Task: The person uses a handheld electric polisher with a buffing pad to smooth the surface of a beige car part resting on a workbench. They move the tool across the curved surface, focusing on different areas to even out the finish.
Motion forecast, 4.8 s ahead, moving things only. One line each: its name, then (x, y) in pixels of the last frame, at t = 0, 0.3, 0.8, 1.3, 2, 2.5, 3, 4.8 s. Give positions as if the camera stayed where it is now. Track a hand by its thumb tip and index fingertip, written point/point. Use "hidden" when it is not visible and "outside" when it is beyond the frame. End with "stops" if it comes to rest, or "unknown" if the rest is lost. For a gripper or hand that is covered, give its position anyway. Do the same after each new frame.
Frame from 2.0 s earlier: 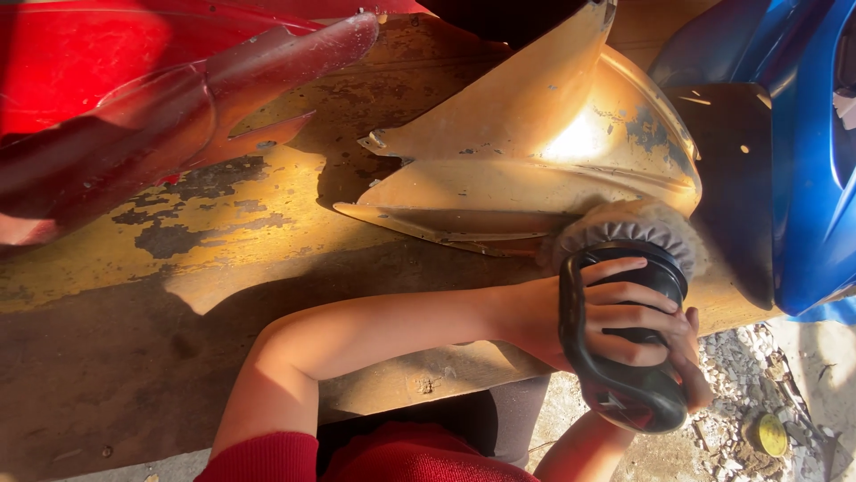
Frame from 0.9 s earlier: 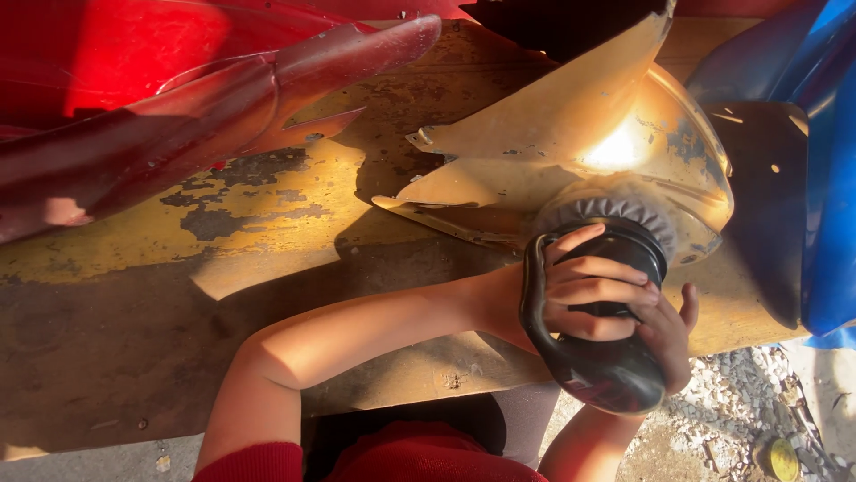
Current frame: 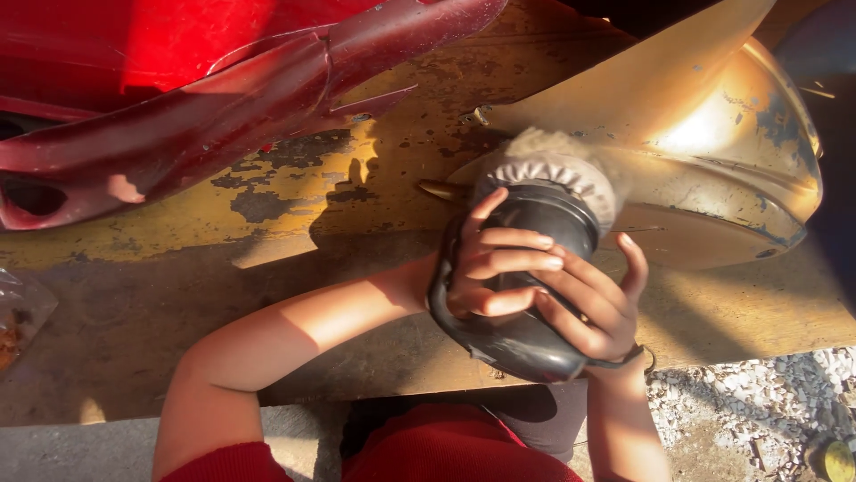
black electric polisher with buffing pad: (532, 265) (545, 275) (484, 244) (473, 233) (537, 251) (551, 253) (522, 240) (721, 314)
left hand: (529, 299)/(533, 301) (539, 308)/(545, 312) (484, 277)/(478, 274) (453, 273)/(460, 264) (536, 294)/(532, 281) (551, 296)/(543, 257) (552, 295)/(531, 221) (706, 396)/(800, 332)
right hand: (542, 298)/(549, 295) (558, 314)/(561, 314) (496, 279)/(486, 282) (480, 267)/(468, 265) (551, 290)/(550, 279) (541, 292)/(544, 265) (522, 267)/(546, 213) (736, 310)/(765, 324)

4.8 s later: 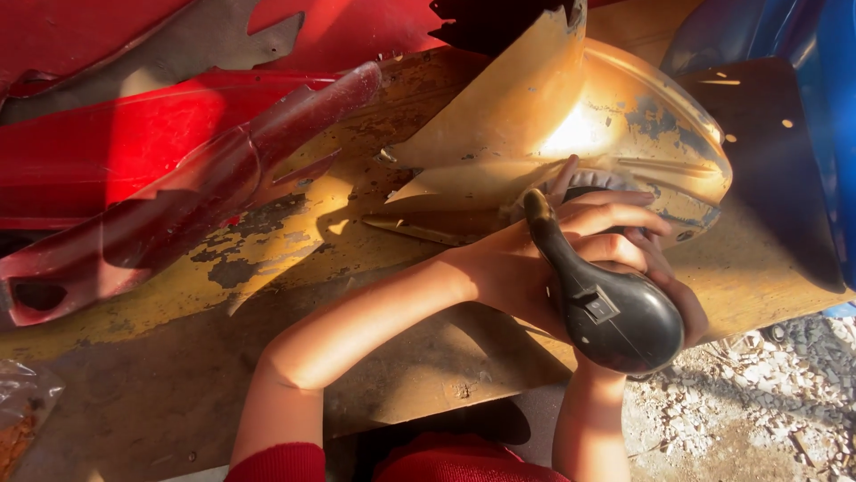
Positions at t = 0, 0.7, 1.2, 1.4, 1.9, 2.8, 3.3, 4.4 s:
black electric polisher with buffing pad: (605, 278) (619, 305) (617, 285) (677, 283) (648, 246) (707, 177) (473, 247) (589, 195)
left hand: (600, 356)/(649, 279) (616, 382)/(668, 306) (625, 354)/(670, 283) (664, 355)/(712, 271) (635, 321)/(680, 224) (670, 256)/(703, 179) (491, 291)/(506, 241) (607, 272)/(652, 177)
right hand: (630, 273)/(652, 281) (649, 308)/(659, 312) (617, 279)/(678, 288) (636, 291)/(743, 285) (609, 259)/(705, 236) (637, 212)/(782, 164) (487, 247)/(508, 234) (623, 94)/(611, 59)

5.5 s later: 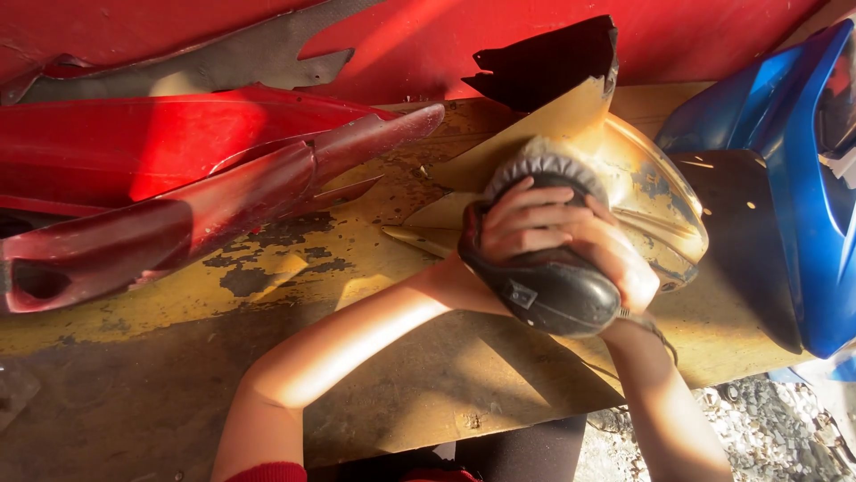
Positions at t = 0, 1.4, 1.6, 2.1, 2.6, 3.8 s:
black electric polisher with buffing pad: (548, 248) (451, 233) (476, 264) (508, 258) (572, 272) (727, 236)
left hand: (568, 286)/(565, 239) (472, 270)/(453, 199) (491, 297)/(481, 229) (516, 278)/(504, 218) (585, 304)/(585, 240) (715, 285)/(741, 213)
right hand: (564, 234)/(569, 227) (444, 267)/(447, 215) (476, 304)/(481, 246) (512, 286)/(526, 243) (559, 303)/(588, 254) (682, 235)/(744, 212)

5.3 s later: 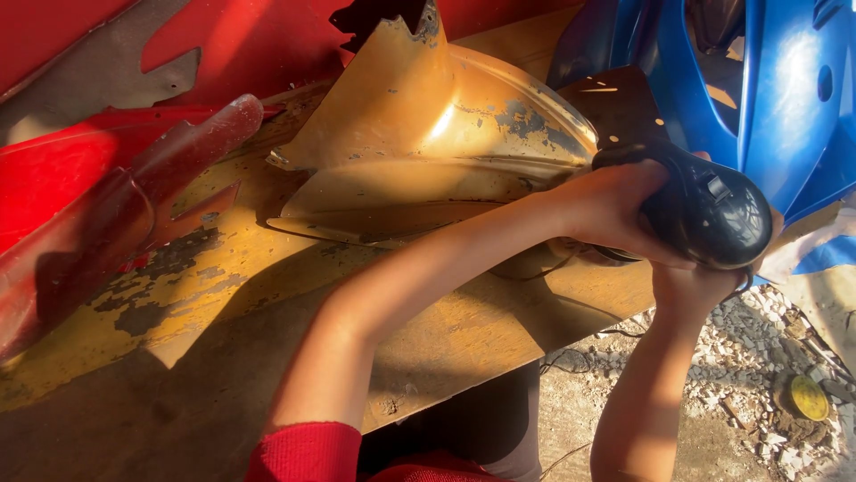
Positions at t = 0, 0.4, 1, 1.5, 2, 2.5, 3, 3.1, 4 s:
black electric polisher with buffing pad: (689, 208) (667, 192) (649, 197) (574, 180) (515, 155) (443, 191) (429, 213) (414, 221) (266, 236)
left hand: (677, 267)/(702, 167) (655, 258)/(684, 162) (629, 263)/(662, 168) (569, 245)/(592, 141) (508, 229)/(532, 145) (435, 263)/(458, 203) (423, 280)/(415, 200) (417, 288)/(390, 212) (319, 259)/(232, 220)
right hand: (640, 209)/(728, 193) (633, 200)/(715, 180) (598, 201)/(697, 178) (518, 193)/(620, 147) (458, 171)/(542, 128) (399, 208)/(434, 167) (410, 245)/(474, 183) (412, 241)/(464, 186) (292, 244)/(259, 198)

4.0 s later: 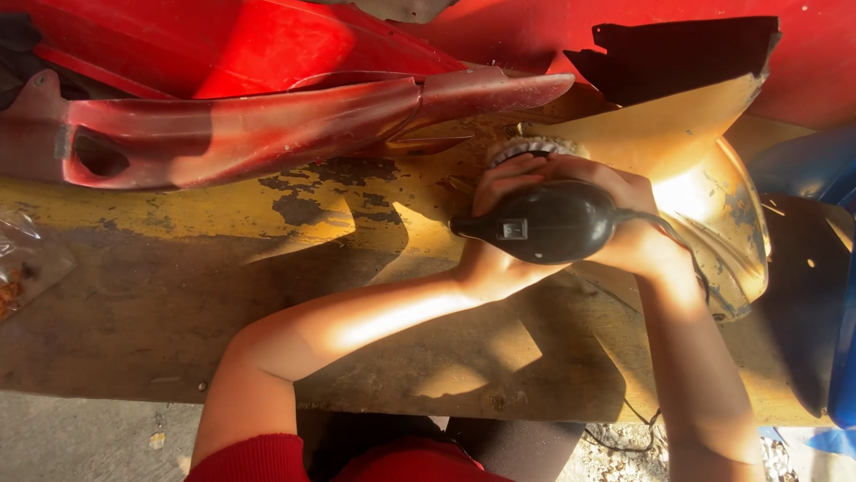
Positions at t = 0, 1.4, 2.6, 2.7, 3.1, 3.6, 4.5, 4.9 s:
black electric polisher with buffing pad: (542, 208) (588, 280) (730, 375) (745, 382) (741, 382) (752, 372) outside outside
left hand: (581, 255)/(545, 182) (597, 298)/(600, 287) (712, 429)/(788, 398) (722, 436)/(801, 406) (717, 439)/(796, 408) (732, 432)/(831, 400) (849, 351)/outside (845, 334)/outside
right hand: (547, 225)/(561, 171) (604, 292)/(612, 296) (734, 368)/(748, 373) (748, 369)/(773, 388) (747, 364)/(749, 362) (768, 370)/(790, 391) (803, 290)/outside (795, 268)/outside

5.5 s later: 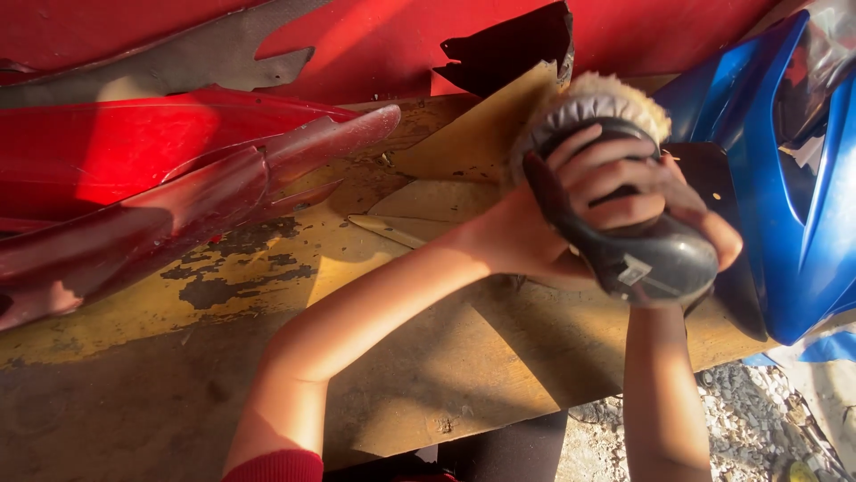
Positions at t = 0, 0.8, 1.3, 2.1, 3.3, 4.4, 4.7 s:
black electric polisher with buffing pad: (618, 208) (567, 195) (510, 206) (468, 233) (432, 231) (583, 273) (621, 278)
left hand: (631, 277)/(659, 210) (586, 268)/(613, 185) (530, 257)/(529, 199) (486, 272)/(464, 218) (464, 269)/(421, 204) (602, 319)/(597, 248) (646, 331)/(654, 252)
right hand: (666, 200)/(663, 189) (611, 187)/(606, 185) (528, 199)/(547, 191) (478, 223)/(482, 215) (423, 251)/(429, 199) (567, 283)/(614, 245) (610, 281)/(675, 252)

